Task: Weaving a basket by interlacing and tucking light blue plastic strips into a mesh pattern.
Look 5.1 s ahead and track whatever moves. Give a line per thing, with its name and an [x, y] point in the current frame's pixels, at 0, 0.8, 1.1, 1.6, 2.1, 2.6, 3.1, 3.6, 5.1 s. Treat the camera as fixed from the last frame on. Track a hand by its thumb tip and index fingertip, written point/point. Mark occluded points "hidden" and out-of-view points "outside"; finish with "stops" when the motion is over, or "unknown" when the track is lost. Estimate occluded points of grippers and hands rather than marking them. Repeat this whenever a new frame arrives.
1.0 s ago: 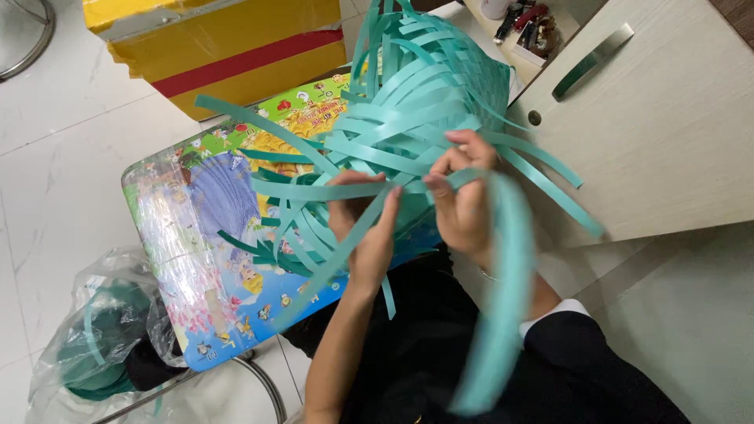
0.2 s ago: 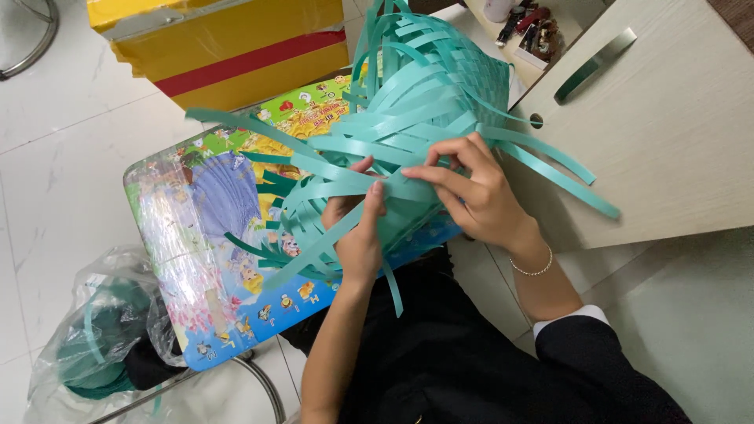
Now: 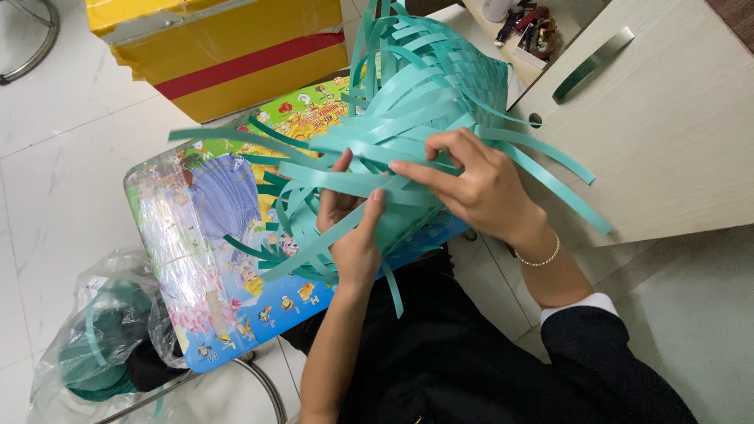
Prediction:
light blue woven plastic basket: [401, 135] [414, 141] [414, 139] [417, 140] [418, 144] [416, 147] [404, 150] [400, 151] [337, 170]
left hand: [378, 187]/[342, 152] [387, 196]/[356, 144] [379, 214]/[375, 157] [386, 263]/[404, 171] [197, 308]/[271, 193] [378, 183]/[373, 163] [320, 130]/[314, 115] [244, 157]/[164, 167] [281, 262]/[273, 236]
right hand: [424, 165]/[399, 163] [444, 207]/[433, 199] [407, 213]/[384, 215] [420, 212]/[367, 218] [401, 236]/[386, 260] [405, 244]/[399, 261] [415, 251]/[410, 249] [400, 240]/[389, 235] [506, 420]/[496, 396]

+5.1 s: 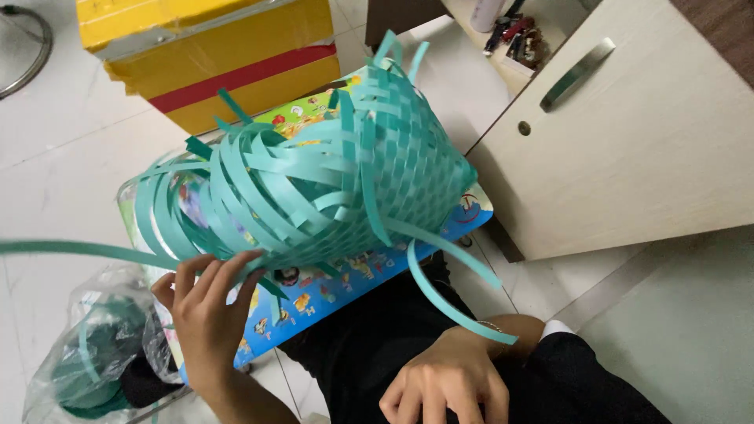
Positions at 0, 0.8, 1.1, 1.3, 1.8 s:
light blue woven plastic basket: [324, 183] [309, 205] [299, 212] [295, 217] [299, 219]
left hand: [267, 275]/[259, 250] [289, 289]/[295, 281] [282, 305]/[286, 295] [285, 306]/[288, 296] [265, 284]/[262, 282]
right hand: outside/[477, 416] outside/[470, 406] [454, 350]/[437, 357] [429, 228]/[412, 214] [355, 220]/[330, 194]

